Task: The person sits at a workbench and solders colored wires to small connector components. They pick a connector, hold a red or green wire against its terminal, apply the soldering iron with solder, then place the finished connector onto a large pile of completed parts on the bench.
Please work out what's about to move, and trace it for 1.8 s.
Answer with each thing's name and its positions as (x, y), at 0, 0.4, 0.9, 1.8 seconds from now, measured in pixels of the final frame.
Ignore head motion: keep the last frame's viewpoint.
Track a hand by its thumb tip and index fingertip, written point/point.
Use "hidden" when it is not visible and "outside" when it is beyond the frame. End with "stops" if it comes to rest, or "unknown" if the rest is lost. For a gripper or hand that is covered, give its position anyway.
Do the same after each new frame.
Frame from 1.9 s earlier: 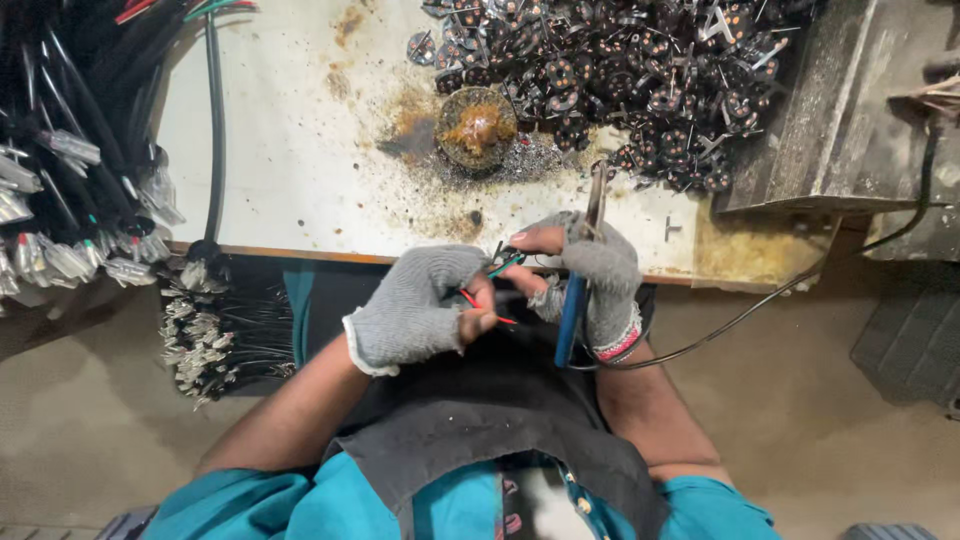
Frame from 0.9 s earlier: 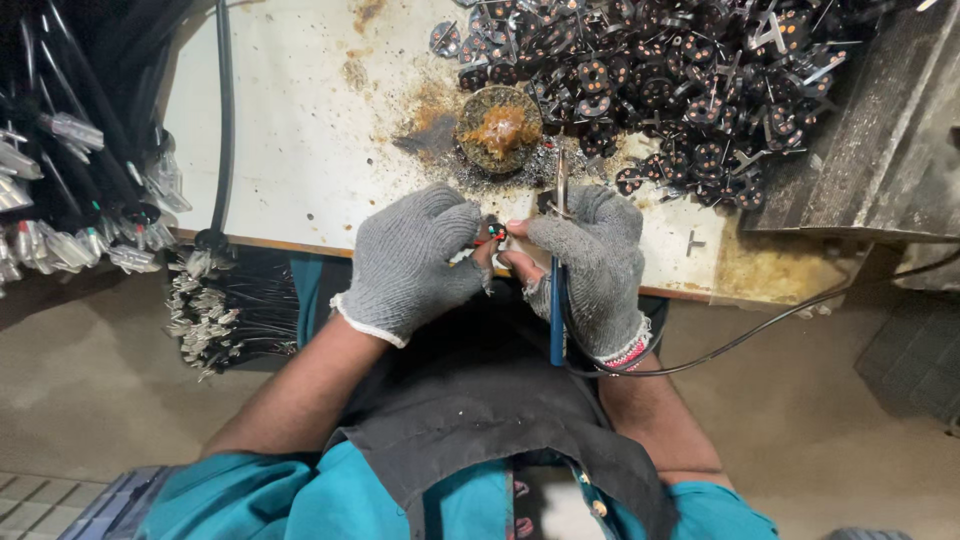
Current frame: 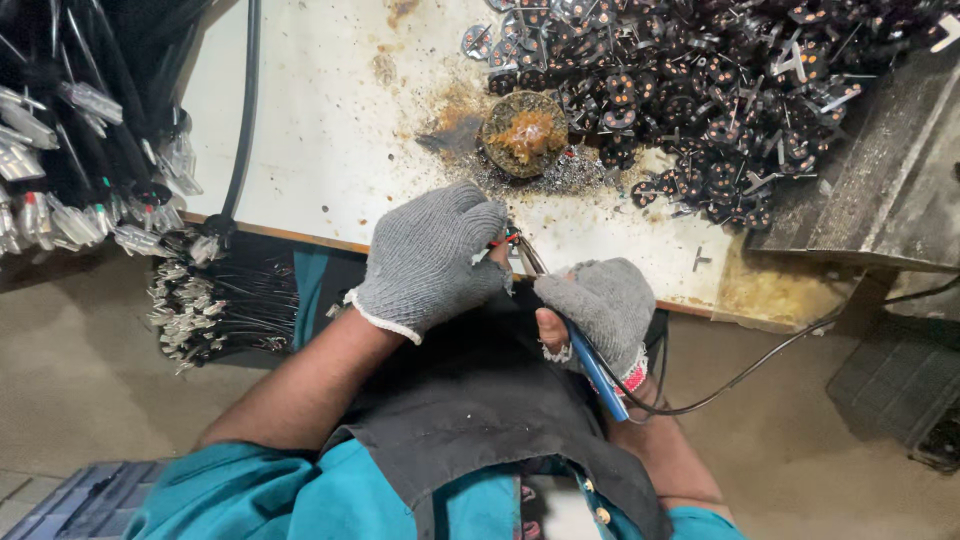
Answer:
right hand: (534, 309)/(543, 289) (533, 316)/(525, 300) (538, 311)/(546, 291) (538, 318)/(542, 293)

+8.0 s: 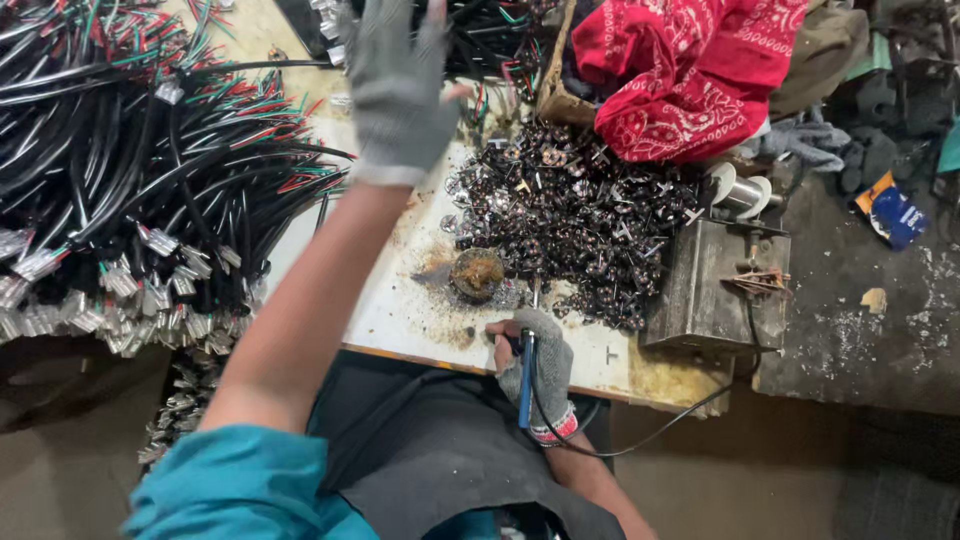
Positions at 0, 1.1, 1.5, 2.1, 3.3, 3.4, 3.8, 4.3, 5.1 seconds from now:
blue-handled soldering iron: (530, 342) (590, 340) (551, 376) (537, 344) (543, 367) (548, 366) (571, 389) (583, 425) (574, 417)
black cable with red and green wires: hidden (312, 252) (312, 252) (312, 252) (409, 367) (417, 391) (428, 411) (458, 412) (457, 404)
small round black connector: hidden (550, 316) (484, 367) (471, 332) (483, 340) stops
left hand: (460, 52)/outside (474, 377)/(473, 355) (479, 378)/(487, 361) (466, 358)/(473, 350) (409, 383)/(404, 364) (420, 414)/(417, 388) (423, 436)/(419, 409) (483, 395)/(473, 400) (478, 404)/(477, 400)
right hand: (499, 337)/(519, 319) (558, 324)/(567, 320) (505, 380)/(546, 358) (500, 343)/(527, 323) (484, 365)/(501, 348) (493, 375)/(511, 358) (509, 405)/(512, 394) (512, 431)/(514, 416) (505, 432)/(511, 421)

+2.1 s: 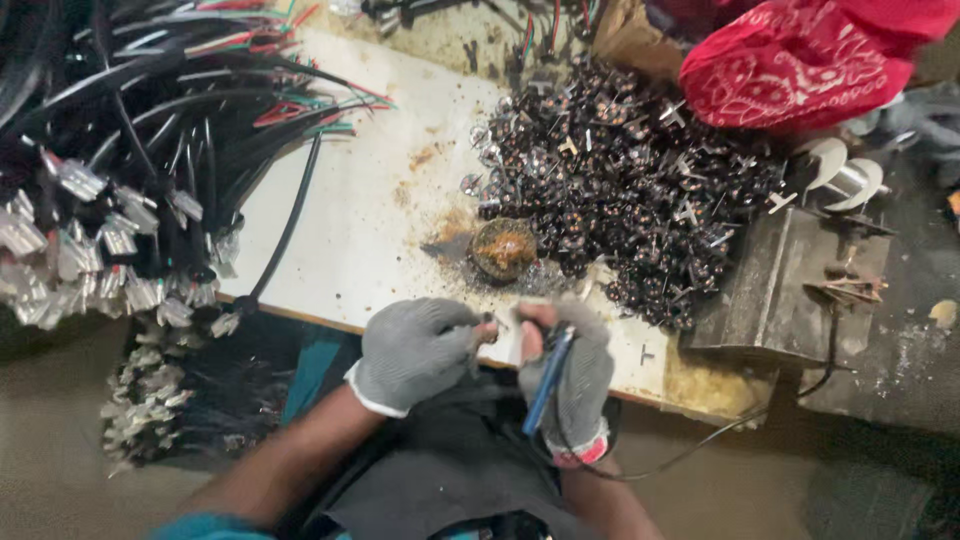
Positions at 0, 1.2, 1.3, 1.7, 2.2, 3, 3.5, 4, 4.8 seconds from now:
blue-handled soldering iron: (564, 339) (571, 368) (578, 368) (599, 393) (601, 427) (596, 423) (595, 408) (597, 385) (586, 379)
black cable with red and green wires: (295, 213) (412, 358) (419, 384) (429, 407) (463, 408) (466, 404) (460, 394) (475, 390) (454, 371)
left hand: (476, 346)/(487, 339) (410, 373)/(406, 352) (420, 408)/(419, 379) (422, 432)/(418, 402) (497, 395)/(483, 397) (493, 408)/(490, 400) (486, 398)/(485, 387) (484, 413)/(499, 386) (489, 375)/(482, 363)
right hand: (518, 332)/(555, 314) (500, 360)/(522, 341) (512, 374)/(532, 353) (526, 406)/(528, 392) (520, 427)/(523, 411) (516, 433)/(523, 420) (516, 409)/(526, 400) (525, 402)/(536, 394) (515, 382)/(523, 382)

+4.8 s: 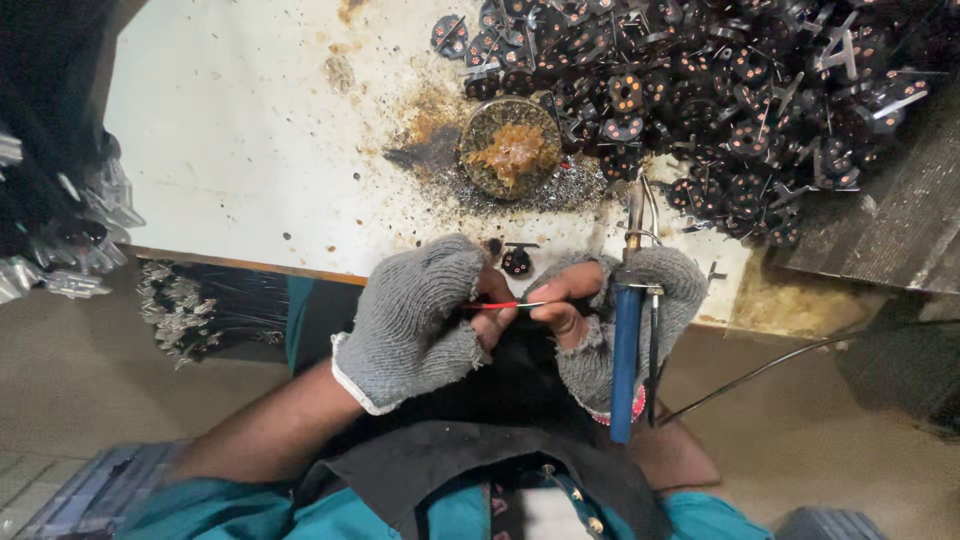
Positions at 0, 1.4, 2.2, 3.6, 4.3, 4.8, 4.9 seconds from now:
blue-handled soldering iron: (630, 300) (589, 356) (566, 364) (567, 365) (639, 330) (612, 283) (620, 280)
black cable with red and green wires: (458, 310) (454, 294) (466, 287) (462, 284) stops
left hand: (501, 319)/(491, 304) (483, 296)/(486, 277) (494, 294)/(490, 258) (497, 294)/(486, 264) (498, 279)/(484, 253) (495, 290)/(501, 244) (500, 302)/(506, 248)
right hand: (538, 307)/(549, 303) (541, 377)/(566, 310) (539, 350)/(549, 359) (536, 344)/(556, 373) (598, 326)/(605, 293) (541, 278)/(546, 263) (537, 275)/(545, 264)

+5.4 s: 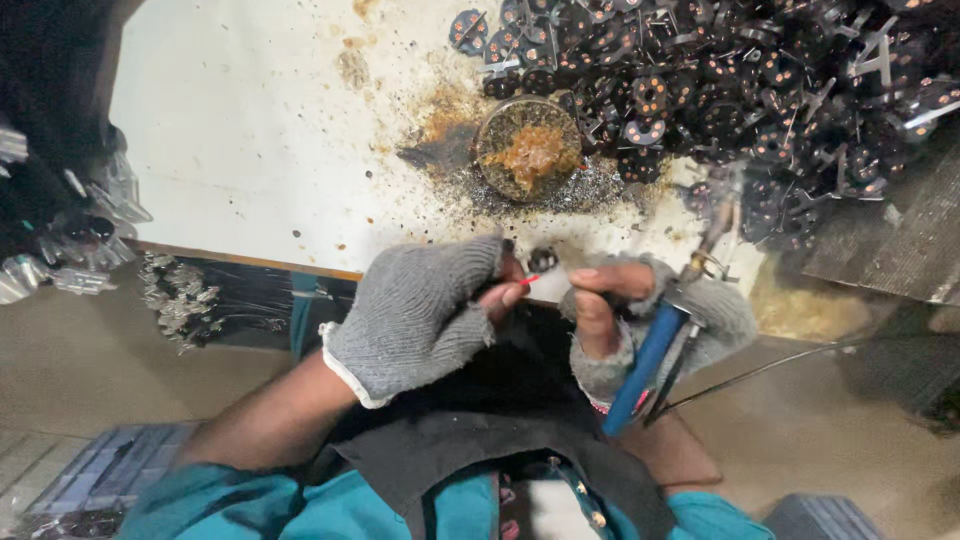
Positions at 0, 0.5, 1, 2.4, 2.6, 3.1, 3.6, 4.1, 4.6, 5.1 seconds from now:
blue-handled soldering iron: (675, 306) (621, 310) (615, 311) (635, 304) (637, 305) (606, 313) (581, 299) (580, 305) (579, 360) (567, 359)
black cable with red and green wires: (473, 300) (476, 297) (472, 305) (448, 186) (435, 212) (457, 333) (463, 285) (467, 285) stops
small round black connector: (542, 260) (524, 229) (520, 237) (451, 82) (443, 99) (538, 290) (508, 261) (509, 263) (507, 255) (507, 253)
left hand: (510, 297)/(504, 291) (498, 318)/(487, 280) (494, 320)/(512, 292) (497, 182)/(468, 176) (496, 215)/(461, 210) (500, 376)/(484, 343) (488, 296)/(482, 269) (497, 285)/(483, 269) (500, 277)/(492, 263) (503, 281)/(498, 255)
right hand: (566, 297)/(580, 277) (535, 303)/(545, 292) (532, 304)/(539, 298) (563, 272)/(571, 269) (560, 268)/(586, 260) (543, 292)/(544, 277) (520, 276)/(537, 254) (519, 304)/(544, 265) (544, 352)/(548, 324) (543, 348)/(542, 326)

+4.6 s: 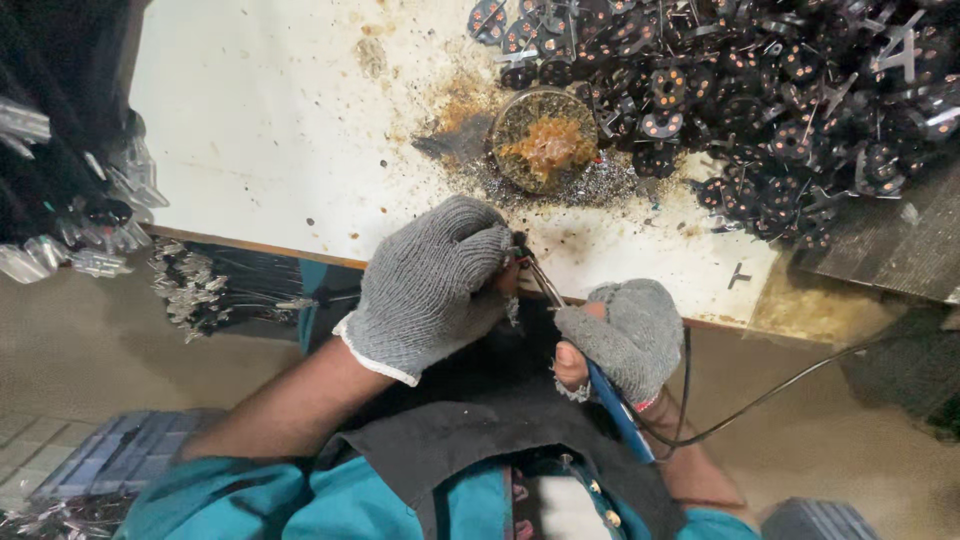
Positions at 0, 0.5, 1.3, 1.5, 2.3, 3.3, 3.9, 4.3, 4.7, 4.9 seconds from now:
blue-handled soldering iron: (586, 355) (575, 354) (571, 357) (573, 358) (737, 307) (668, 308) (618, 266) (597, 305) (605, 309) (630, 312)
black cable with red and green wires: (480, 280) (480, 281) (481, 277) (479, 277) (481, 274) (483, 273) (479, 273) (485, 270) (490, 281) (454, 297)
small round black connector: (519, 247) (519, 246) (523, 249) (522, 249) (524, 256) (527, 256) (523, 254) (526, 249) (535, 266) (548, 275)
small round black connector: hidden hidden hidden hidden (692, 197) (692, 197) (577, 219) (564, 230) (555, 230) (555, 230)
left hand: (510, 270)/(503, 256) (513, 275)/(509, 248) (512, 278)/(511, 246) (509, 281)/(507, 247) (507, 286)/(508, 250) (512, 278)/(513, 248) (509, 284)/(508, 251) (508, 280)/(502, 251) (507, 288)/(507, 268) (449, 325)/(468, 259)
right hand: (552, 347)/(557, 319) (551, 342)/(551, 320) (543, 344)/(559, 353) (543, 340)/(537, 331) (690, 236)/(708, 243) (578, 267)/(614, 269) (573, 242)/(588, 225) (554, 250)/(557, 259) (577, 268)/(548, 260) (574, 287)/(560, 249)

